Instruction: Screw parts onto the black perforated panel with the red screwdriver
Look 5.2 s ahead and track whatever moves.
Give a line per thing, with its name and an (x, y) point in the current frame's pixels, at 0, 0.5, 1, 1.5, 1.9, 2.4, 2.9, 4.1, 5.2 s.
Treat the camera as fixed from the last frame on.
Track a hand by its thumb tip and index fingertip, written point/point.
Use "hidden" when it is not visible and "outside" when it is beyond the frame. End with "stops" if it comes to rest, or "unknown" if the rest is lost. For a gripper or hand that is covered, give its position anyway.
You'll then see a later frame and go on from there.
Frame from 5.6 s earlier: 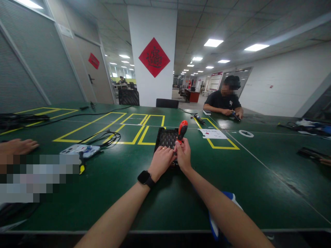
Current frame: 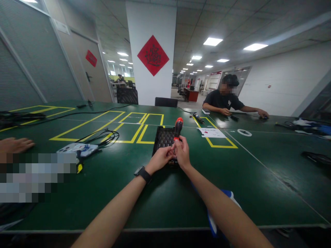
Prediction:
red and black screwdriver: (177, 131) (181, 132) (180, 131) (180, 131) (179, 131) (179, 131) (180, 131) (177, 134) (148, 141)
left hand: (175, 156)/(174, 156) (176, 157)/(174, 155) (174, 154)/(175, 155) (173, 155)/(174, 155) (174, 155)/(175, 155) (175, 155)/(173, 156) (174, 155)/(175, 155) (173, 153)/(176, 154) (149, 148)/(147, 153)
right hand: (178, 141)/(177, 138) (177, 142)/(177, 140) (178, 141)/(176, 139) (178, 141)/(177, 138) (177, 141)/(176, 140) (175, 143)/(177, 140) (177, 142)/(177, 140) (174, 144)/(173, 142) (191, 136)/(187, 138)

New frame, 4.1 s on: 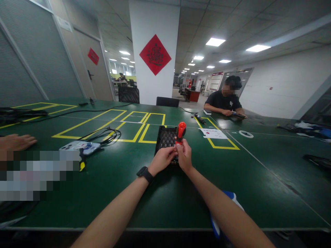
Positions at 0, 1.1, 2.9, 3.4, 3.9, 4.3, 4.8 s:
red and black screwdriver: (180, 134) (150, 140) stops
black perforated panel: (168, 143) (168, 143) (244, 164) stops
left hand: (176, 153)/(179, 154) (151, 148)/(149, 153) stops
right hand: (178, 144)/(177, 143) (194, 137)/(190, 139) (256, 179)/(262, 182) (255, 189)/(263, 191) (256, 187)/(257, 190) (254, 186)/(260, 191) (252, 185)/(260, 192)

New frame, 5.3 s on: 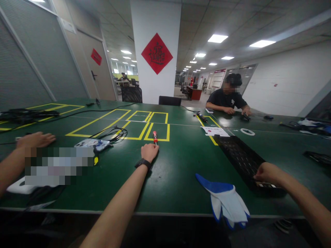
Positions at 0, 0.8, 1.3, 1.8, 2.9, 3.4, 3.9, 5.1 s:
red and black screwdriver: (155, 138) (155, 137) (156, 138) (155, 138) (155, 138) (155, 137) (153, 137) (185, 123)
black perforated panel: (244, 160) (244, 160) (244, 160) (244, 160) (244, 160) (245, 162) (224, 153) (172, 149)
small gold circuit board: (264, 185) (262, 183) (263, 183) (264, 184) (255, 173) (249, 165) (224, 156) (172, 151)
left hand: (158, 146)/(156, 151) (158, 146)/(156, 150) (158, 146)/(156, 151) (158, 146)/(156, 151) (158, 146)/(156, 150) (158, 145)/(156, 150) (157, 145)/(154, 148) (162, 141)/(161, 138)
right hand: (255, 175)/(259, 179) (265, 177)/(263, 177) (267, 179)/(271, 183) (264, 175)/(266, 179) (257, 171)/(257, 175) (259, 161)/(262, 159) (234, 152)/(228, 152) (183, 129)/(182, 133)

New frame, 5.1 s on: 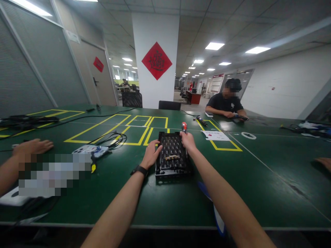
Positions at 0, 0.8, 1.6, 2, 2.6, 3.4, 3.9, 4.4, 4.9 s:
red and black screwdriver: (185, 129) (193, 152) stops
small gold circuit board: (172, 157) (173, 158) (173, 158) (172, 158) (169, 167) stops
blue and white work gloves: (216, 210) (216, 210) (240, 209) (244, 205) stops
right hand: (182, 134)/(181, 138) (199, 150)/(197, 156) (236, 195)/(236, 190) (175, 155)/(174, 155) (172, 165)/(171, 165) (172, 168)/(170, 167) (175, 169)/(173, 167) stops

